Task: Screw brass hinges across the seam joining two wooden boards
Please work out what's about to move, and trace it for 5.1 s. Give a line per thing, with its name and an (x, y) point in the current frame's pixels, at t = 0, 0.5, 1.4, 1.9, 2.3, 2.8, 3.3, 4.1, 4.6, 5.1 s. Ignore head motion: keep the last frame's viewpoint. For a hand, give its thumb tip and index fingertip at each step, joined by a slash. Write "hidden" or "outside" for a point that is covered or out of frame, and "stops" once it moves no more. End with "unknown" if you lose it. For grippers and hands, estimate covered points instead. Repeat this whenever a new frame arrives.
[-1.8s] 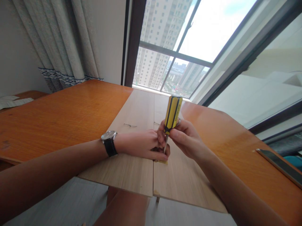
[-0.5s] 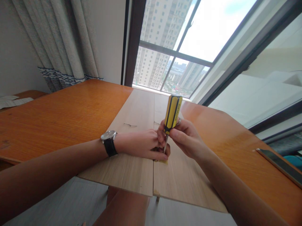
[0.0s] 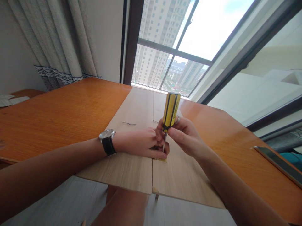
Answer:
yellow and black screwdriver: (170, 116) (171, 116) (178, 117) (174, 118) (180, 119) (174, 119) (183, 122) (177, 122) (174, 121) (170, 123)
right hand: (167, 131)/(159, 130) (167, 131)/(159, 130) (169, 139)/(165, 133) (174, 131)/(162, 133) (172, 140)/(165, 134) (176, 128)/(158, 131) (173, 146)/(167, 135) (175, 144)/(165, 136) (180, 137)/(162, 130) (172, 141)/(160, 138)

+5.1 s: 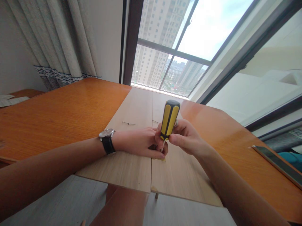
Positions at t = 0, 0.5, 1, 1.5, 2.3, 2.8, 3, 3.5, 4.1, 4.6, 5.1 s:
yellow and black screwdriver: (168, 122) (168, 123) (167, 124) (170, 125) (177, 124) (174, 122) (174, 122) (173, 122) stops
right hand: (171, 140)/(159, 137) (170, 141)/(155, 130) (170, 141)/(160, 139) (170, 146)/(162, 138) (171, 148)/(164, 137) (171, 145)/(164, 134) (170, 145)/(163, 135) (171, 144)/(163, 135) (171, 142)/(158, 140) (171, 144)/(161, 138) (169, 142)/(160, 138)

